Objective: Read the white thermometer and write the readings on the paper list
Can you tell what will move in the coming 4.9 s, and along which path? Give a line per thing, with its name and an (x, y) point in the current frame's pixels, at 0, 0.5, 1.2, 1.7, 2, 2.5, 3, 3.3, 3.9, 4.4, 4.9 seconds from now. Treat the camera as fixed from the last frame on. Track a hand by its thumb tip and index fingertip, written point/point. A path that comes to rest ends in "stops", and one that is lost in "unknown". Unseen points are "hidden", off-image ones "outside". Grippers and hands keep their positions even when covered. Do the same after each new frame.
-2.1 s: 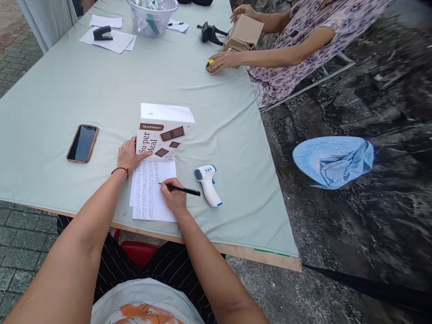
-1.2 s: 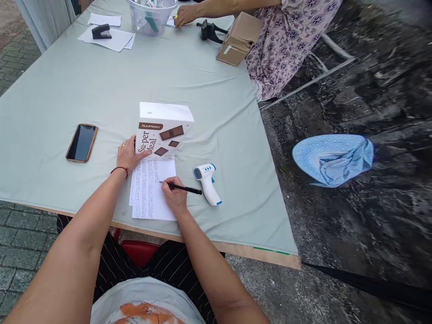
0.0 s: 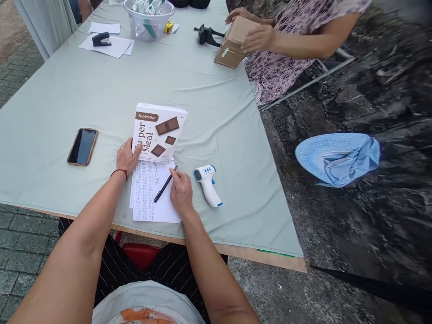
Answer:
black pen: (165, 184) (165, 184) (165, 184) (165, 184) (165, 184) (165, 184) (165, 184) (165, 184) (165, 184) (162, 184) (179, 193)
white and blue infrared thermometer: (207, 184) (205, 179) (172, 142) (168, 139) (170, 139) (170, 139) (210, 169) (213, 175) (200, 176) (204, 184) (204, 184)
left hand: (140, 143)/(138, 139) (139, 144)/(137, 140) (139, 143)/(137, 142) (139, 144)/(137, 141) (139, 144)/(137, 142) (140, 144)/(137, 141) (140, 144)/(137, 140) (139, 144)/(136, 140) (148, 154)/(138, 142) (150, 157)/(139, 142) (152, 157)/(140, 142)
right hand: (177, 182)/(169, 167) (197, 184)/(211, 177) (160, 148)/(163, 153) (158, 143)/(159, 149) (158, 143)/(160, 144) (159, 143)/(161, 145) (197, 173)/(195, 177) (200, 179)/(198, 178) (194, 180)/(198, 170) (176, 180)/(170, 180) (164, 187)/(165, 187)

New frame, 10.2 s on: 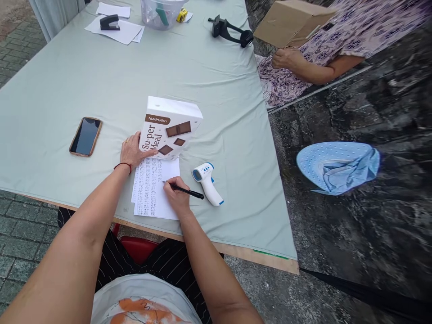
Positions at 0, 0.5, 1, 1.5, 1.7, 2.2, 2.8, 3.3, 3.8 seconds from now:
white and blue infrared thermometer: (207, 183) (207, 183) (207, 183) (209, 182) (202, 177) (198, 170) (182, 144) (180, 142) (179, 142)
left hand: (156, 152)/(144, 135) (155, 151)/(145, 136) (155, 148)/(144, 137) (153, 148)/(143, 136) (153, 147)/(143, 136) (150, 146)/(141, 136) stops
right hand: (168, 183)/(168, 186) (173, 179)/(171, 179) (181, 180)/(177, 166) (185, 178)/(180, 169) (194, 181)/(206, 172) (193, 174)/(192, 171) (173, 149)/(172, 157) (170, 145)/(168, 152) (170, 144)/(167, 148)

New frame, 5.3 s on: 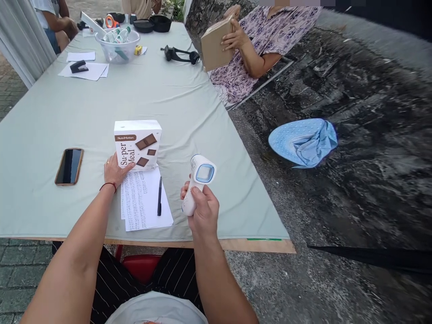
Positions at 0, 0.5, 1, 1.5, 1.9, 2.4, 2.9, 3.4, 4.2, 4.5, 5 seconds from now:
black pen: (160, 196) (160, 196) (160, 196) (162, 199) (159, 195) (172, 195) (169, 195) (165, 198) (166, 197) (165, 198) (160, 200)
white and blue infrared thermometer: (198, 182) (186, 182) (192, 185) stops
right hand: (192, 187)/(187, 188) (182, 189)/(188, 181) (172, 186)/(172, 183) (163, 189)/(157, 180) (160, 190)/(160, 182) (153, 190)/(152, 191) (155, 193)/(155, 192) (153, 195)/(151, 193) (153, 196)/(153, 197) stops

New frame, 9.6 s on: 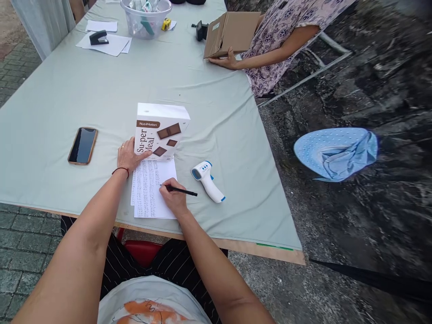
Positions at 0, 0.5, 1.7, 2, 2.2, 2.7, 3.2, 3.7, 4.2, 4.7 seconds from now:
black pen: (180, 190) (169, 185) (165, 182) stops
white and blue infrared thermometer: (207, 181) (207, 181) (171, 141) (170, 139) (169, 143) (170, 142) (188, 159) (206, 178) (200, 172) (202, 177)
white Super Meal box: (161, 132) (158, 130) (154, 131) (156, 130) (156, 132) (155, 130) (154, 129) (150, 127) (150, 129) (151, 131)
left hand: (149, 151)/(139, 141) (144, 145)/(139, 143) (140, 144)/(136, 143) stops
right hand: (165, 187)/(165, 189) (179, 179)/(171, 167) (162, 147)/(161, 145) (160, 145)/(165, 136) (160, 144)/(166, 138) (160, 144)/(168, 137) (177, 162)/(186, 153) (193, 181)/(201, 169) (194, 177)/(202, 168) (170, 179)/(163, 172)

